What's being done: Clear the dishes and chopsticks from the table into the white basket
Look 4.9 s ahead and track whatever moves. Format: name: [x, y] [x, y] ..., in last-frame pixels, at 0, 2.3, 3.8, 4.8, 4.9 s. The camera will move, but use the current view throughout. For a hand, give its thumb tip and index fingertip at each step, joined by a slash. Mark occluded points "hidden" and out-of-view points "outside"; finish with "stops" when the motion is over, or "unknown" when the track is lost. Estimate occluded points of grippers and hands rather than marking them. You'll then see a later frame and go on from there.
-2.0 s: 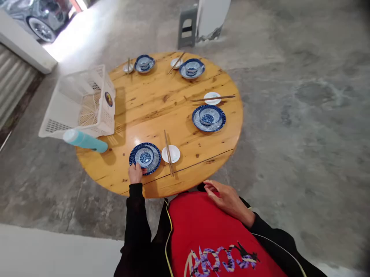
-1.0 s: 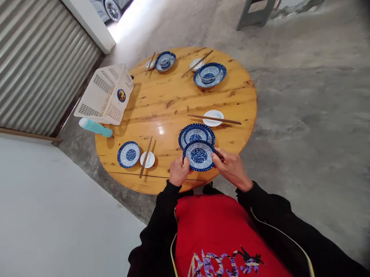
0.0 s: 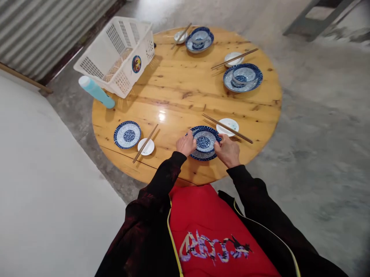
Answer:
blue and white patterned bowl: [203, 142] [205, 139] [276, 99] [248, 72] [250, 70]
blue and white patterned bowl: hidden [204, 141] [273, 102] [247, 75] [249, 73]
left hand: [195, 139]/[192, 133] [202, 144]/[200, 139] [266, 103]/[269, 110] [244, 75]/[232, 76] [244, 76]/[232, 78]
right hand: [217, 142]/[219, 136] [211, 143]/[209, 144] unknown

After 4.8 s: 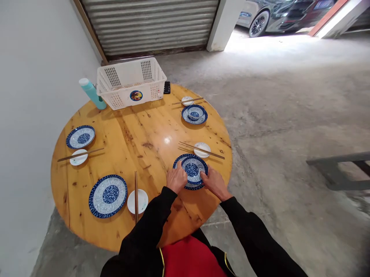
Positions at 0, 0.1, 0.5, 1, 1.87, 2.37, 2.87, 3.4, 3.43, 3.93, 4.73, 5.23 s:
blue and white patterned bowl: [191, 170] [192, 170] [191, 172] [191, 172] [191, 166] [191, 162] [201, 109] [197, 111] [197, 111] [196, 112] [232, 114] [248, 111]
blue and white patterned bowl: [191, 172] [192, 172] hidden hidden hidden hidden hidden hidden hidden hidden [232, 114] [248, 111]
blue and white patterned bowl: hidden hidden hidden hidden hidden hidden [201, 109] [197, 111] [197, 111] [209, 112] [232, 113] [248, 111]
blue and white patterned bowl: [195, 114] [195, 114] [195, 114] [195, 114] [195, 114] [195, 114] hidden hidden hidden hidden [232, 114] [247, 112]
left hand: [182, 170]/[180, 162] [182, 171]/[180, 163] [183, 173]/[177, 163] [181, 173]/[173, 171] unknown

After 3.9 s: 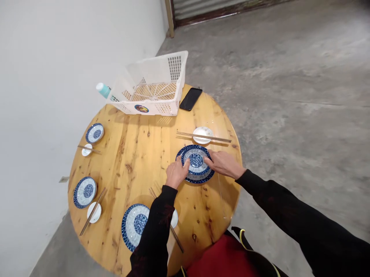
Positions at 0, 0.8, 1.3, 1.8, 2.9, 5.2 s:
blue and white patterned bowl: [196, 161] [222, 218] [265, 236] outside [287, 53] [135, 103]
blue and white patterned bowl: hidden [222, 218] [265, 236] outside [287, 53] hidden
blue and white patterned bowl: [204, 177] [222, 218] [265, 236] outside [287, 53] hidden
blue and white patterned bowl: hidden [222, 215] [260, 231] outside [285, 57] hidden
left hand: [188, 160]/[182, 158] [205, 215]/[202, 193] [242, 233]/[231, 205] outside [278, 57]/[261, 58] [135, 104]/[135, 110]
right hand: [204, 157]/[207, 157] [231, 221]/[224, 208] [285, 246]/[265, 212] outside [288, 47]/[280, 55] [139, 99]/[137, 101]

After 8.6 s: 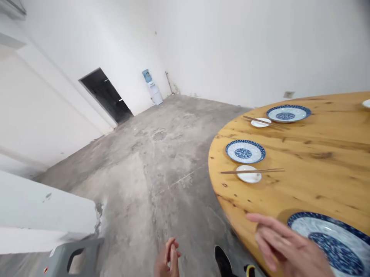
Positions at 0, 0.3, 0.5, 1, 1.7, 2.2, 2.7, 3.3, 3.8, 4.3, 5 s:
left hand: [172, 246]/[175, 241] [167, 208]/[170, 211] [159, 184]/[162, 187] [165, 155]/[168, 158] [182, 125]/[182, 130] [195, 108]/[196, 112] [214, 101]/[216, 105] [262, 80]/[261, 86] outside outside outside

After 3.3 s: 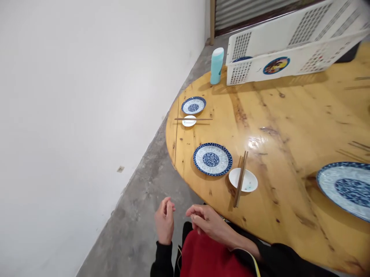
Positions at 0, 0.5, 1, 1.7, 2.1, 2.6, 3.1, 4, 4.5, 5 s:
blue and white patterned plate: [194, 105] [194, 105] [195, 104] [194, 101] [208, 145] [213, 158] [214, 156] [211, 156] [239, 180] outside
blue and white patterned plate: [212, 159] [212, 159] [212, 159] [212, 159] [212, 159] [212, 159] [213, 157] [209, 157] [237, 181] outside
left hand: [169, 200]/[171, 198] [165, 121]/[167, 123] [185, 107]/[183, 109] [181, 105]/[180, 106] [193, 138]/[190, 140] [199, 149]/[193, 150] [199, 147]/[193, 148] [201, 147]/[195, 150] [224, 163]/[216, 166] unknown
right hand: [191, 217]/[187, 217] [188, 163]/[191, 167] [181, 150]/[183, 156] [193, 149]/[193, 153] [214, 152]/[213, 158] [219, 171]/[216, 176] [220, 169]/[217, 176] [216, 170]/[216, 173] [253, 202]/[245, 206] outside

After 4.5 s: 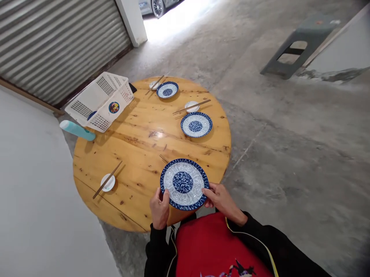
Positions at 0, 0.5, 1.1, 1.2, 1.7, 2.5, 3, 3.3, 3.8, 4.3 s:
blue and white patterned plate: [184, 184] [243, 144] [211, 121] [207, 122] [201, 122] [201, 122] [220, 95] [243, 65] [230, 53] [189, 67]
blue and white patterned plate: [184, 185] [237, 150] [210, 125] [207, 125] hidden hidden hidden hidden hidden hidden
blue and white patterned plate: [196, 125] [196, 125] [196, 125] [196, 125] [196, 125] [200, 128] [219, 103] [240, 74] [228, 61] [190, 72]
right hand: [202, 188]/[204, 194] [260, 144]/[264, 152] [224, 119]/[228, 122] [221, 118]/[225, 122] [213, 118]/[219, 120] [209, 119]/[213, 120] [230, 94]/[234, 99] [251, 61]/[255, 66] [237, 48]/[241, 51] [194, 60]/[197, 62]

